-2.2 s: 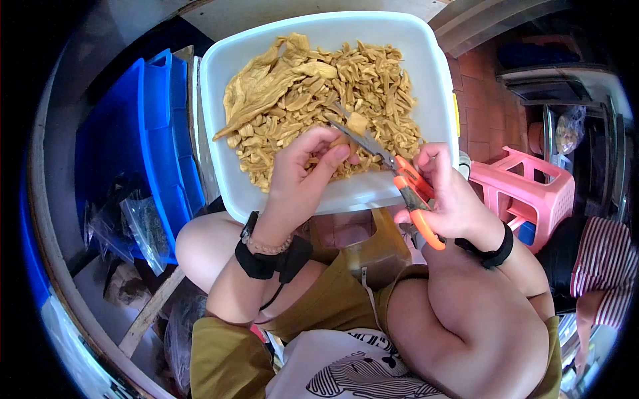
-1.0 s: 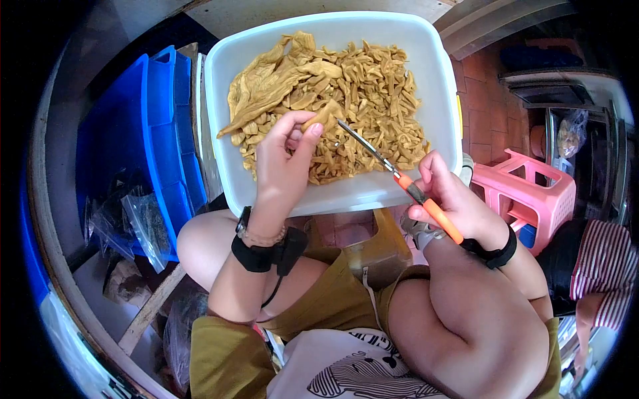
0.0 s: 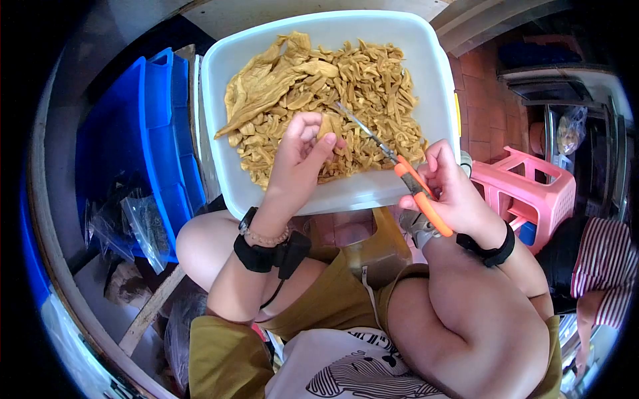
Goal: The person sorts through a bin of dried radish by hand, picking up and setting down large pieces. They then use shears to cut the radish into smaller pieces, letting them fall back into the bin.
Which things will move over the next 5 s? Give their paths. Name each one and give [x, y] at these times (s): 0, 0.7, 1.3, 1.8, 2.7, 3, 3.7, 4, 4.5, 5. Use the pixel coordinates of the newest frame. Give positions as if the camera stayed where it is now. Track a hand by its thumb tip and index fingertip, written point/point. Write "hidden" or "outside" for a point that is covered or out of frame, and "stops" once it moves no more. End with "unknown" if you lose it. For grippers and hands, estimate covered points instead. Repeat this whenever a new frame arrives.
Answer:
orange-handled shears: [398, 164] [392, 164] [392, 162] [390, 164] [390, 166] [388, 166] [391, 165] [387, 169] stops
small dried radish piece: [329, 127] [328, 131] [329, 122] [339, 141] [345, 140] [346, 142] [337, 128] [347, 140] [322, 133] [334, 147]
left hand: [335, 130]/[334, 124] [331, 131]/[341, 132] [322, 128]/[326, 110] [335, 136]/[348, 138] [337, 141]/[341, 138] [342, 146]/[345, 146] [328, 140]/[321, 128] [339, 148]/[316, 139] [316, 133]/[298, 135] [328, 148]/[316, 148]
right hand: [400, 200]/[428, 168] [398, 209]/[426, 172] [398, 209]/[427, 171] [394, 217]/[418, 168] [388, 215]/[421, 170] [387, 212]/[419, 168] [394, 222]/[427, 161] [392, 231]/[416, 167] [392, 219]/[427, 174] [384, 216]/[416, 172]

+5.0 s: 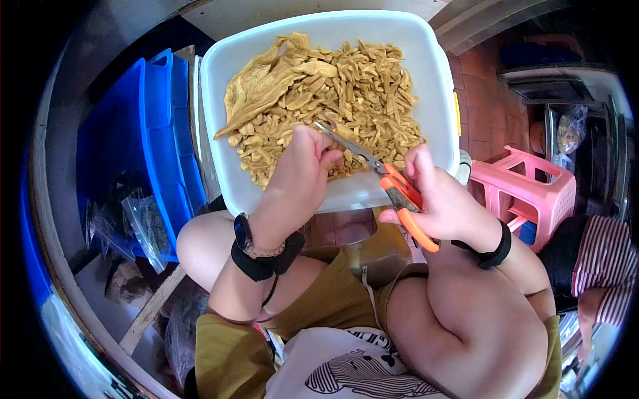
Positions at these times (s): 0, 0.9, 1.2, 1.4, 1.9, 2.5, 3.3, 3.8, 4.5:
orange-handled shears: [381, 170] [389, 160] [388, 169] [389, 171] [387, 170] [403, 159] [389, 171] [384, 170] [381, 171]
small dried radish piece: [332, 147] [327, 133] [331, 130] [338, 135] [340, 132] [319, 119] [324, 132] [329, 140] [316, 130]
left hand: [327, 147]/[314, 147] [311, 134]/[318, 118] [318, 135]/[320, 122] [327, 139]/[325, 127] [332, 139]/[331, 136] [317, 127]/[312, 117] [319, 133]/[317, 127] [331, 139]/[331, 135] [308, 127]/[310, 124]
right hand: [383, 215]/[414, 171] [392, 219]/[423, 161] [395, 228]/[421, 166] [393, 228]/[418, 166] [384, 221]/[416, 171] [394, 202]/[430, 162] [390, 221]/[415, 164] [381, 220]/[400, 163] [380, 212]/[411, 177]

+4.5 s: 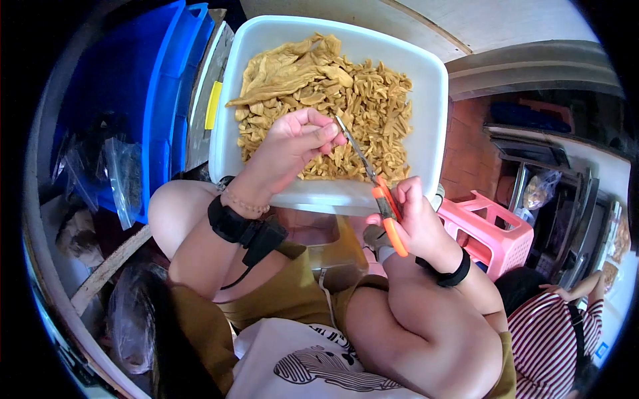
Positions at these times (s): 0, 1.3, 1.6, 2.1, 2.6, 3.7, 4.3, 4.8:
orange-handled shears: [376, 182] [400, 187] [389, 191] [387, 190] [386, 193] [399, 173] stops
left hand: [330, 125]/[331, 123] [344, 140]/[346, 110] [336, 133]/[338, 102] [342, 156]/[351, 121] [345, 164]/[354, 135] [337, 143]/[337, 130] [330, 132]/[331, 119] [335, 144]/[341, 129]
right hand: [367, 218]/[401, 194] [393, 227]/[426, 193] [386, 231]/[415, 197] [386, 233]/[413, 198] [386, 233]/[412, 199] [392, 203]/[422, 185] [391, 208]/[423, 185] [386, 209]/[419, 185]

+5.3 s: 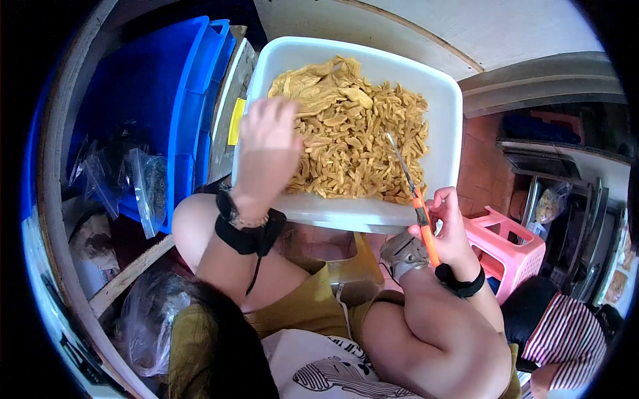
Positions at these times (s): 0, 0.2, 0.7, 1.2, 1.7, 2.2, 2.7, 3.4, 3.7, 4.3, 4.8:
long dried radish strip: [313, 101] [313, 101] [318, 100] [278, 118] [306, 134] [356, 156] [370, 160] [367, 155] [362, 152] [368, 161] [363, 151]
left hand: [295, 131]/[298, 101] [268, 128]/[271, 104] [292, 109]/[290, 97] [209, 84]/[223, 68] [293, 102]/[306, 90] [367, 156]/[371, 145] [360, 159]/[361, 140] [370, 167]/[361, 153] [365, 163]/[350, 148] [367, 170]/[356, 147] [370, 164]/[358, 141]
right hand: [404, 225]/[434, 203] [404, 224]/[434, 204] [406, 224]/[434, 205] [406, 224]/[435, 206] [405, 225]/[433, 208] [403, 227]/[437, 205] [397, 237]/[428, 205] [415, 223]/[438, 203] [416, 225]/[438, 203] [405, 231]/[429, 200] [407, 223]/[436, 203]

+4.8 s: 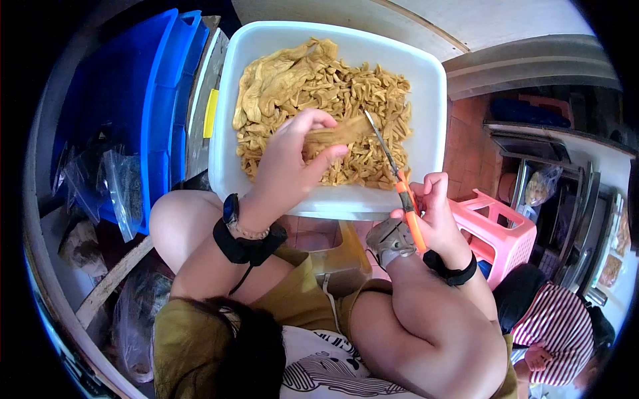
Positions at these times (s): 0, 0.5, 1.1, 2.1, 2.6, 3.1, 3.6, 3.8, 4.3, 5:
long dried radish strip: [334, 135] [329, 126] [339, 155] [337, 146] [323, 127] [339, 152] [327, 141] [339, 159] [324, 134] [324, 141]
left hand: [345, 148]/[331, 124] [336, 132]/[325, 112] [350, 163]/[346, 140] [344, 153]/[339, 133] [334, 133]/[323, 115] [351, 158]/[347, 136] [339, 147]/[336, 127] [346, 166]/[347, 145] [338, 141]/[332, 122] [342, 148]/[337, 127]

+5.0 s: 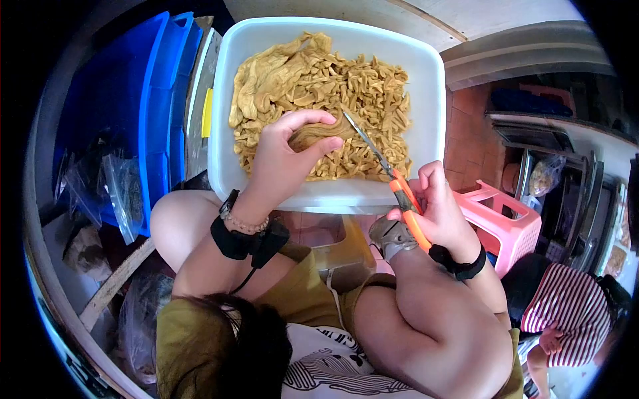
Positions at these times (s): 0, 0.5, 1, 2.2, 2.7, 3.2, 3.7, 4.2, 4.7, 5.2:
long dried radish strip: [319, 134] [334, 150] [318, 127] [325, 148] [319, 125] [323, 131] [327, 145] [322, 140] [325, 151] [314, 142]
left hand: [338, 140]/[332, 120] [344, 158]/[341, 140] [332, 129]/[322, 108] [336, 156]/[311, 125] [320, 128]/[299, 107] [328, 132]/[315, 108] [342, 148]/[313, 128] [337, 141]/[306, 129] [342, 150]/[313, 133] [333, 144]/[298, 127]
right hand: [392, 211]/[424, 184] [390, 205]/[424, 176] [391, 219]/[423, 180] [380, 212]/[413, 180] [388, 221]/[422, 177] [390, 222]/[418, 169] [382, 229]/[406, 176] [371, 222]/[403, 171] [376, 230]/[398, 172] [377, 223]/[412, 185]

